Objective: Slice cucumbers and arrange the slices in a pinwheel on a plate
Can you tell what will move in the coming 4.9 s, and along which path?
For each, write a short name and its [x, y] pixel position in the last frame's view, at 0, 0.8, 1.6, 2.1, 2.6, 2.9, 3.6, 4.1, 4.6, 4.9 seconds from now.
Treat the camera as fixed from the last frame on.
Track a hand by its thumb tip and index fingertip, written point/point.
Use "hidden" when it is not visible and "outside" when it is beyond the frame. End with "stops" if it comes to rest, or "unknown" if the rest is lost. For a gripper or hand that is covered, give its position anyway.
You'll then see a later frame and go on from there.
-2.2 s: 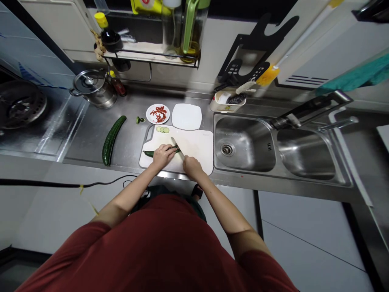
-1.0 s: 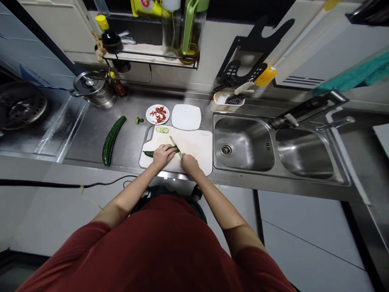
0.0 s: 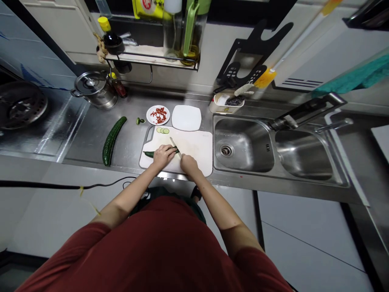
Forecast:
kitchen knife: [177, 150] [179, 152] [182, 158] [179, 153] [178, 151] [182, 159] [176, 149] [182, 158] [183, 159] [185, 157]
right hand: [184, 160]/[182, 160] [185, 163]/[184, 163] [188, 169]/[187, 168] [186, 163]/[184, 163] [184, 161]/[183, 161] [188, 169]/[188, 168] [184, 159]/[182, 158] [189, 168]/[188, 167] [190, 170]/[189, 169] [192, 168]/[191, 167]

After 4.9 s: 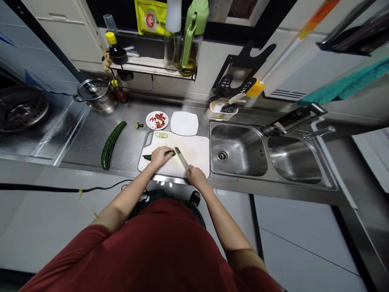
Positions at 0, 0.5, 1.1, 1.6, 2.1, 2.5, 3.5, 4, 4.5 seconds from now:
kitchen knife: [183, 161] [183, 155] [186, 160] [188, 160] [190, 158] [190, 157] [191, 157] [188, 155] [181, 155]
thin cucumber slice: [178, 151] [178, 147] [178, 149] [176, 144] [167, 138] stops
left hand: [173, 153]/[173, 151] [172, 152]/[173, 149] [176, 148]/[178, 144] [175, 145]/[175, 144] [166, 138]/[165, 136] [166, 136]/[166, 134] [164, 137]/[165, 135] [166, 146]/[167, 145] [172, 152]/[173, 151]
right hand: [189, 171]/[189, 170] [187, 167]/[189, 160] [190, 168]/[193, 159] [193, 169]/[195, 162] [195, 168]/[198, 162] [195, 168]/[198, 162] [196, 168]/[198, 162] [195, 166]/[195, 161] [187, 165]/[187, 164]

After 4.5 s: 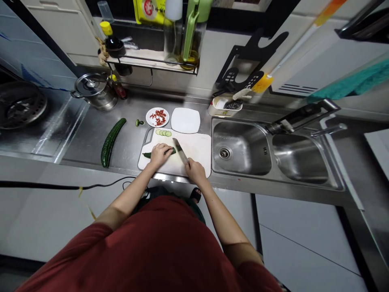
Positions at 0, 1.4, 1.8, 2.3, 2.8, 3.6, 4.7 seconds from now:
kitchen knife: [182, 153] [181, 154] [178, 155] [176, 156] [176, 155] [177, 154] [174, 150]

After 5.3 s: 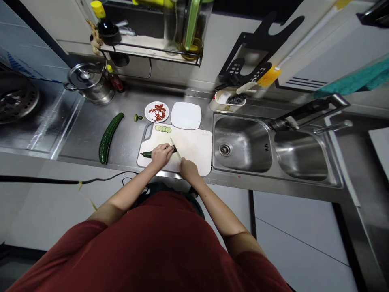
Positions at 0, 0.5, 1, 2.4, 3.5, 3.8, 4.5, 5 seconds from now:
kitchen knife: [177, 151] [178, 154] [177, 149] [176, 150] [175, 148] [174, 147] [179, 156] [181, 159]
right hand: [183, 163]/[182, 163] [185, 166]/[184, 166] [182, 162]/[181, 161] [183, 162]/[181, 161] [182, 160]/[180, 159] [181, 158]/[179, 158] [186, 169]/[184, 168] [187, 171]/[186, 170]

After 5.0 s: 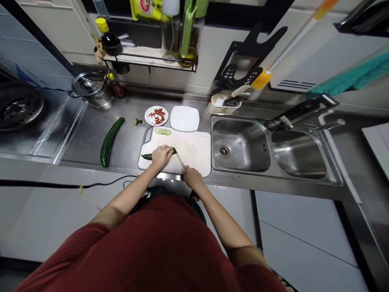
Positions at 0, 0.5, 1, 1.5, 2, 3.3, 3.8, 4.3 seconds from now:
kitchen knife: [181, 161] [181, 161] [186, 158] [186, 156] [185, 155] [192, 153] stops
thin cucumber slice: hidden hidden [182, 148] [183, 148] [186, 152] [170, 133] stops
left hand: [172, 151]/[173, 150] [172, 151]/[173, 149] [172, 149]/[172, 148] [172, 150]/[171, 146] [171, 139]/[171, 136] [169, 133]/[169, 132] stops
right hand: [187, 172]/[186, 171] [188, 174]/[187, 173] [191, 169]/[191, 170] [191, 167]/[191, 167] [192, 167]/[193, 157] [198, 164]/[200, 158] stops

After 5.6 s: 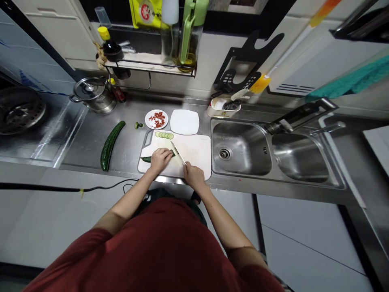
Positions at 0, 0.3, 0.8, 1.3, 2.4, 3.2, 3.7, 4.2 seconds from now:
right hand: [185, 166]/[186, 166] [184, 168]/[184, 167] [184, 171]/[183, 170] [184, 170]/[183, 170] [183, 168]/[182, 168] [182, 167]/[182, 168] [179, 162]/[179, 162] [183, 169]/[182, 169]

